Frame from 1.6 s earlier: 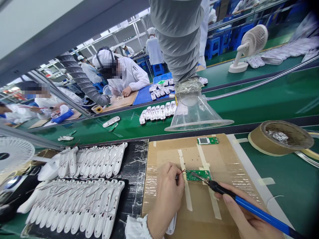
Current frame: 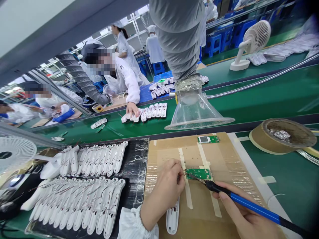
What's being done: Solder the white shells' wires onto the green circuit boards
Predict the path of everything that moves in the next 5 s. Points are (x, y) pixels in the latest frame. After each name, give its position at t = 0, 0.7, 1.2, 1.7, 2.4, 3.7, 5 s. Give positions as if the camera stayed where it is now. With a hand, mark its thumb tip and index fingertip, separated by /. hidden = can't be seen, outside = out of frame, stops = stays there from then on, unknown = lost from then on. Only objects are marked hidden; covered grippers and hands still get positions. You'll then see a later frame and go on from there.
white plastic shell with wires: (173, 207) (173, 208) (172, 207) (171, 207) (171, 207) (168, 212) (164, 216)
right hand: (220, 190)/(213, 184) (219, 190)/(212, 184) (223, 189)/(216, 183) (222, 191)/(215, 185) (223, 190)/(216, 184) (226, 194)/(218, 186) (225, 192)/(217, 185)

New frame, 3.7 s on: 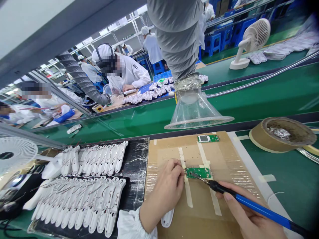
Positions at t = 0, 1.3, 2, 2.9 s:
blue soldering iron: (242, 199) (242, 199) (234, 213) (215, 211)
white plastic shell with wires: (168, 211) (164, 214) (179, 204) (188, 203)
left hand: (179, 175)/(184, 179) (177, 176)/(183, 180) (170, 198)/(174, 175) (183, 197)/(195, 192)
right hand: (225, 192)/(218, 184) (224, 191)/(217, 184) (217, 204)/(212, 194) (201, 200)/(195, 192)

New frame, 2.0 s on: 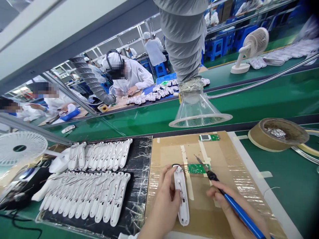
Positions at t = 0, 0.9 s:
blue soldering iron: (232, 202) (214, 200)
white plastic shell with wires: (181, 195) (189, 194)
left hand: (173, 190)/(177, 169) (185, 190)/(196, 184)
right hand: (217, 194)/(212, 186) (202, 191)/(196, 184)

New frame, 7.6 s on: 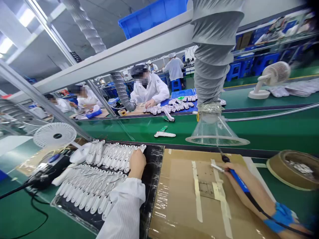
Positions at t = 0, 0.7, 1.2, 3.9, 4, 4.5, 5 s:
blue soldering iron: (238, 180) (231, 212) (229, 205) (253, 213) (254, 214) (255, 214) (257, 215)
green circuit board: (218, 168) (208, 187) (207, 187) (212, 187) stops
white plastic shell with wires: (138, 153) (183, 200) (182, 206) (186, 212) (186, 212) (186, 210) (187, 209)
left hand: (141, 155)/(142, 155) (181, 188)/(181, 188) (188, 174)/(190, 180) (194, 180)/(195, 186) stops
right hand: (223, 171)/(224, 163) (221, 201)/(209, 199) (218, 191)/(209, 193) (236, 201)/(230, 197) (235, 203)/(229, 197) (237, 203)/(230, 196) (239, 202)/(232, 198)

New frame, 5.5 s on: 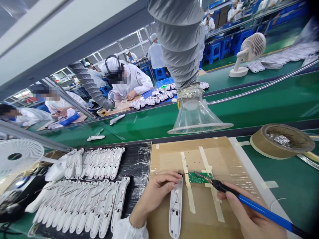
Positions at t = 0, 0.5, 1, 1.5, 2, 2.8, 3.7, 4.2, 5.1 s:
blue soldering iron: (245, 200) (237, 200) (217, 192) (212, 190) (242, 199) stops
green circuit board: (201, 177) (199, 177) (195, 178) (191, 177) (201, 177) stops
white plastic shell with wires: (176, 207) (181, 210) (183, 212) (182, 212) (171, 211) (166, 213) (166, 213) (166, 212) (163, 209)
left hand: (178, 185)/(180, 187) (188, 181)/(187, 183) (189, 181)/(189, 184) (187, 180)/(187, 184) (181, 178)/(184, 182) (181, 177)/(183, 182) (181, 177)/(183, 181) (181, 178)/(183, 181) (181, 179)/(185, 182)
right hand: (228, 192)/(222, 186) (218, 190)/(211, 177) (199, 184)/(196, 173) (194, 181)/(192, 170) (224, 191)/(218, 179) (222, 190)/(217, 186) (225, 191)/(219, 186) stops

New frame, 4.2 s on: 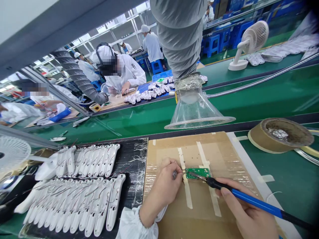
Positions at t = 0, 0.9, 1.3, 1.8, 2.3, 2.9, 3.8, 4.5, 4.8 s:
left hand: (178, 174)/(180, 178) (178, 175)/(182, 179) (182, 178)/(186, 182) (179, 175)/(183, 178) stops

